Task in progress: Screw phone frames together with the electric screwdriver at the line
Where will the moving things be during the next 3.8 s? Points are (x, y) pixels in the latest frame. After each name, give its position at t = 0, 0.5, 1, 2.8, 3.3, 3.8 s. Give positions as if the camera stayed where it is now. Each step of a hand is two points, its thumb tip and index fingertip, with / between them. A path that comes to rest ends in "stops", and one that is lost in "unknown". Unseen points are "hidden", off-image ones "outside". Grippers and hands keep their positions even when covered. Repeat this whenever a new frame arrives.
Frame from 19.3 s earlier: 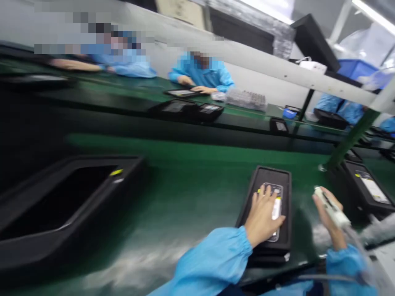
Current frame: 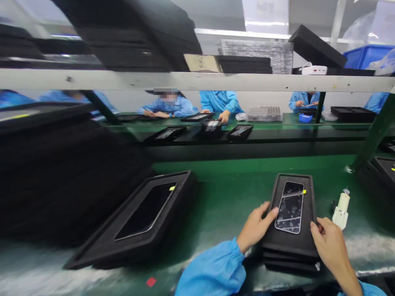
phone with yellow tab: (290, 207) (166, 195) (122, 210) (122, 210) hidden hidden
black foam tray: (291, 215) (167, 202) (114, 219) stops
phone with yellow tab: hidden (294, 225) (294, 225) (292, 215) (142, 195) (133, 206)
black foam tray: hidden (294, 225) (294, 225) (292, 222) (137, 203) (125, 216)
left hand: (279, 208)/(276, 197) (145, 213)/(145, 206) unknown
right hand: (313, 222)/(315, 234) (303, 212)/(309, 203) (325, 230)/(328, 227) (314, 225)/(312, 216) (284, 215)/(292, 200) (314, 231)/(316, 227)

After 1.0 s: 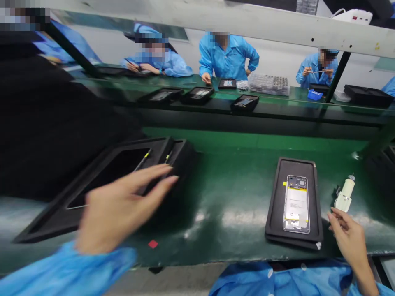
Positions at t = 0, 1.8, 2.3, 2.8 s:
phone with yellow tab: (296, 204) (295, 195) (123, 160) (111, 172)
black foam tray: (295, 202) (293, 201) (118, 169) (101, 184)
right hand: (329, 214)/(329, 210) (318, 208)/(315, 199) (291, 198)/(297, 182) (317, 213)/(317, 209)

